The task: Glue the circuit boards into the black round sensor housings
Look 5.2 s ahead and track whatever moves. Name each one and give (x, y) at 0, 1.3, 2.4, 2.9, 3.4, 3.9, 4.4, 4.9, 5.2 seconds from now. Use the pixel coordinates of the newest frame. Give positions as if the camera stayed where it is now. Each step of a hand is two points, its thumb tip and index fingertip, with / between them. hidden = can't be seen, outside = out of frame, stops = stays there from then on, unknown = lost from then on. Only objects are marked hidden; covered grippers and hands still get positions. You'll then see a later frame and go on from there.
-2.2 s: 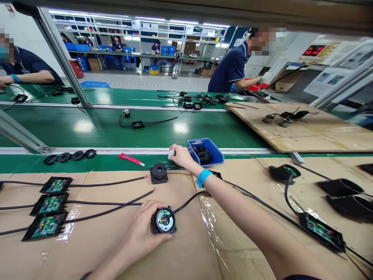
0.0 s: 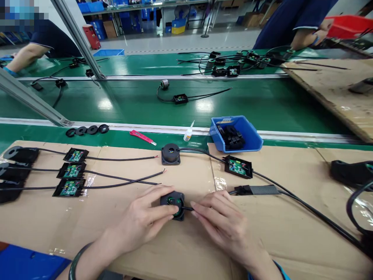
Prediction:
black round sensor housing with cabled box: (173, 206) (174, 206) (173, 207) (176, 213) (176, 215) (177, 216) (174, 220) stops
black ring-shaped cap: (173, 205) (176, 205) (176, 205) (177, 213) (177, 217) (177, 216) (174, 222) stops
left hand: (168, 210)/(178, 210) (176, 216)/(180, 220) (175, 227)/(179, 220) (182, 222)/(182, 221) (178, 224)/(182, 224) (178, 225)/(179, 210) (172, 209)/(179, 197) (173, 208)/(181, 202) (174, 209)/(180, 202)
right hand: (198, 207)/(191, 207) (199, 213)/(192, 214) (202, 215)/(193, 215) (194, 221)/(183, 208) (181, 212)/(171, 203) (179, 218)/(171, 202) (176, 227)/(169, 203) (175, 222)/(169, 203) (175, 222)/(169, 204)

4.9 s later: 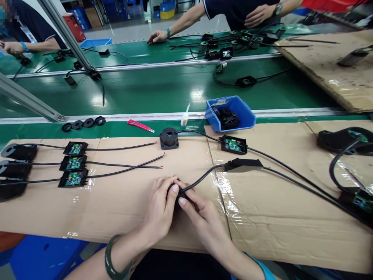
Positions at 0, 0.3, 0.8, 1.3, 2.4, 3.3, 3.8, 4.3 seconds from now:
black round sensor housing with cabled box: (176, 198) (176, 197) (177, 198) (175, 193) (174, 194) (176, 191) (175, 189) (174, 185)
black ring-shaped cap: (176, 198) (176, 197) (178, 198) (177, 192) (178, 193) (178, 190) hidden hidden
left hand: (175, 185)/(181, 180) (175, 186)/(181, 180) (178, 184)/(187, 179) (177, 191)/(187, 175) (174, 190)/(181, 179) (183, 202)/(186, 197) (189, 204)/(194, 194) (183, 202)/(191, 195)
right hand: (178, 196)/(170, 182) (178, 196)/(171, 183) (181, 192)/(173, 183) (177, 194)/(172, 186) (177, 199)/(176, 184) (191, 205)/(182, 200) (167, 216)/(152, 206) unknown

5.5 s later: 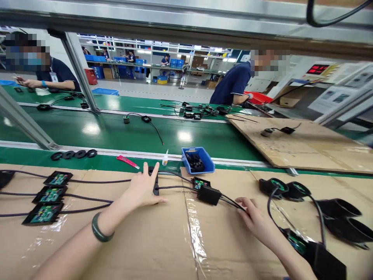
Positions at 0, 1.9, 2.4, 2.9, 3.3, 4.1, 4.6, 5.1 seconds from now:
small white glue bottle: (165, 159) (165, 159) (165, 159) (165, 159) (165, 159) (165, 159) (168, 159) (193, 212)
black round sensor housing with cabled box: (153, 187) outside hidden hidden hidden outside stops
black round sensor housing with cabled box: (152, 172) outside hidden hidden hidden outside stops
black round sensor housing with cabled box: (272, 187) (272, 187) (272, 187) (261, 180) (187, 207) (151, 217) (152, 207) (156, 215)
left hand: (163, 200)/(157, 164) outside unknown
right hand: (241, 208)/(235, 203) (111, 224)/(98, 228) (211, 197)/(211, 189) (260, 175)/(261, 172) (200, 226)/(196, 198) (186, 197)/(182, 198) (162, 157)/(163, 156) (196, 206)/(195, 202)

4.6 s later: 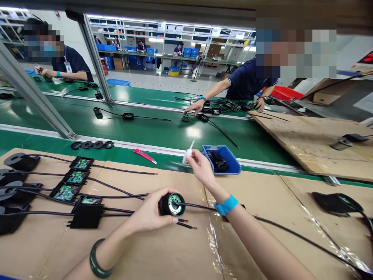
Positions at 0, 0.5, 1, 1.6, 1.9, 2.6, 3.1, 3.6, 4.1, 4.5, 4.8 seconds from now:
small white glue bottle: (188, 156) (225, 217) (223, 219) (221, 228) (218, 232) (218, 232) (218, 232) (217, 233) (216, 240) (222, 244) (245, 235)
black round sensor housing with cabled box: (171, 205) (176, 209) (178, 216) (177, 217) (177, 217) (177, 217) (177, 217) (178, 218) (179, 218) (180, 217) (180, 214)
left hand: (181, 224)/(180, 198) (185, 231)/(184, 201) (188, 248)/(186, 211) (183, 244)/(187, 210) (182, 243)/(187, 210) (181, 243)/(188, 211) (179, 240)/(188, 210) (178, 236)/(188, 211) (178, 236)/(189, 211) (180, 232)/(190, 212) (186, 234)/(185, 208)
right hand: (182, 153)/(182, 152) (230, 212)/(225, 206) (231, 212)/(223, 204) (213, 230)/(214, 219) (210, 234)/(211, 221) (210, 235)/(210, 221) (211, 235)/(210, 223) (208, 236)/(208, 223) (206, 242)/(206, 230) (211, 248)/(212, 235) (237, 236)/(242, 231)

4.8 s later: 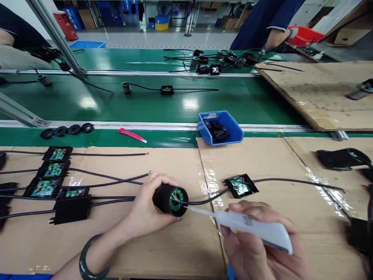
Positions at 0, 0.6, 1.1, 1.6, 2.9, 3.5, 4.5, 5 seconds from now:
small white glue bottle: (254, 229) (211, 223) (211, 224) (243, 180) (175, 128) stops
black round sensor housing with cabled box: (171, 200) (176, 206) (177, 206) (173, 194) (175, 183) (175, 183) (178, 187) (179, 186)
black ring-shaped cap: hidden hidden hidden hidden hidden (171, 170) (179, 187) (180, 185)
left hand: (180, 216)/(178, 190) (190, 235)/(177, 200) (190, 235)/(177, 199) (186, 213)/(174, 185) (164, 173)/(163, 160) (179, 178)/(186, 154) (177, 191)/(187, 180) (180, 192)/(188, 191)
right hand: (240, 225)/(248, 218) (202, 219)/(207, 217) (204, 222)/(207, 217) (231, 180)/(240, 174) (218, 122)/(224, 119) (183, 189)/(183, 168) (200, 187)/(193, 187) (200, 186)/(193, 185)

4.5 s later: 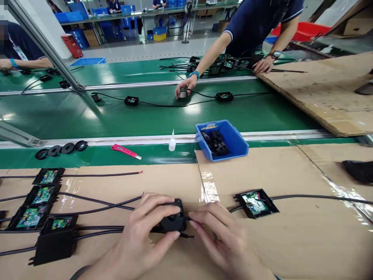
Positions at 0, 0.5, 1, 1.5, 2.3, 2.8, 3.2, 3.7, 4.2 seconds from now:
black round sensor housing with cabled box: (173, 217) (173, 215) (174, 215) (174, 214) (174, 214) (178, 208) (177, 209) (178, 212) (174, 214)
black ring-shaped cap: (173, 219) (173, 216) (174, 216) (175, 215) (176, 218) (180, 212) (178, 210) (179, 213) (176, 215)
left hand: (171, 224)/(181, 212) (173, 227)/(183, 225) (174, 226)/(183, 227) (176, 233)/(181, 224) (179, 222)/(185, 223) (185, 204)/(185, 182) (183, 201)/(185, 182) (182, 198)/(186, 183) (179, 204)/(184, 189)
right hand: (198, 219)/(189, 220) (198, 218)/(189, 217) (201, 219)/(191, 221) (203, 219)/(192, 221) (186, 224)/(171, 202) (188, 217)/(178, 187) (184, 212)/(175, 186) (183, 212)/(172, 190) (179, 220)/(169, 198)

